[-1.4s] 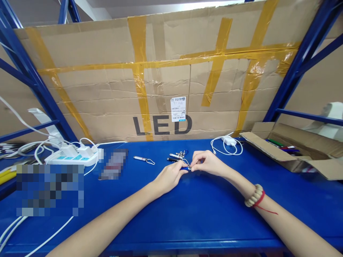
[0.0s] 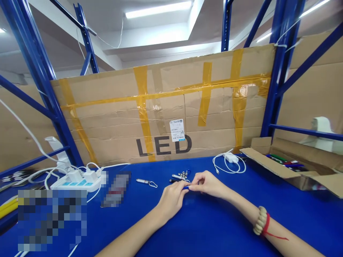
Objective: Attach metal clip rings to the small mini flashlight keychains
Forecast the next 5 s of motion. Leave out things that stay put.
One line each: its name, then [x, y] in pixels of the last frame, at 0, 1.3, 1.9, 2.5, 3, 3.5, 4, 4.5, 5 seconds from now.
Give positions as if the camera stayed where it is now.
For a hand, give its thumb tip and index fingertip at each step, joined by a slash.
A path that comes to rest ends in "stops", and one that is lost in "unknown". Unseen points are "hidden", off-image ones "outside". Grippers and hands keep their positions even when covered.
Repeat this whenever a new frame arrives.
silver metal clip ring: [189, 183] [195, 186] [193, 189] [192, 189] [192, 186] [192, 188] [192, 189] [192, 192] [192, 192]
right hand: [189, 188]/[192, 189] [193, 186]/[192, 182] [195, 193]/[193, 188] [196, 191]/[195, 187] [194, 188]/[194, 185] [194, 189]/[194, 187] [195, 192]/[194, 188] [194, 193]/[194, 190] [194, 195]/[195, 191]

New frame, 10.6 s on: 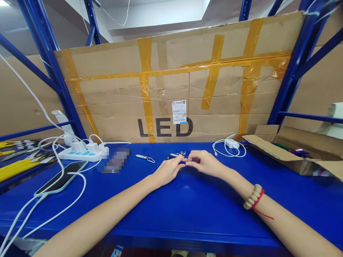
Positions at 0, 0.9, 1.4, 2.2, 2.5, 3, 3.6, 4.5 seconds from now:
right hand: [186, 163]/[190, 165] [185, 163]/[189, 162] [187, 163]/[189, 162] [184, 165]/[190, 168] [184, 164]/[190, 167] [185, 156]/[187, 162] [187, 157]/[185, 155] [187, 164]/[188, 161]

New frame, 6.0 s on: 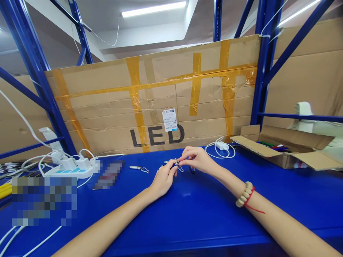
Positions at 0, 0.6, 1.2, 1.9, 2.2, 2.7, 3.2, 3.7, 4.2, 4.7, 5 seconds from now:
right hand: [178, 164]/[178, 161] [178, 168]/[180, 168] [178, 169]/[183, 169] [179, 171]/[183, 171] stops

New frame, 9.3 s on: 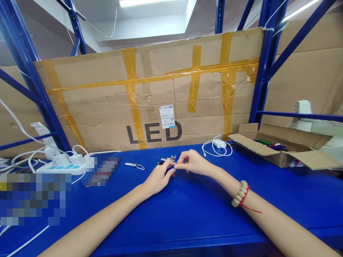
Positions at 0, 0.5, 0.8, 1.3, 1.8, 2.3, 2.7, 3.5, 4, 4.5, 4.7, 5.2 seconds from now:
silver metal clip ring: [174, 166] [175, 169] [179, 171] [179, 171] [176, 167] stops
right hand: [174, 167]/[178, 167] [175, 169]/[179, 169] [179, 173]/[183, 171] [179, 174]/[184, 172] [177, 169]/[179, 164] [172, 160]/[174, 162] [173, 162]/[176, 164] [175, 164]/[178, 163] [174, 164]/[177, 164] [172, 164]/[177, 167] [170, 163]/[176, 167] [167, 160]/[173, 163]

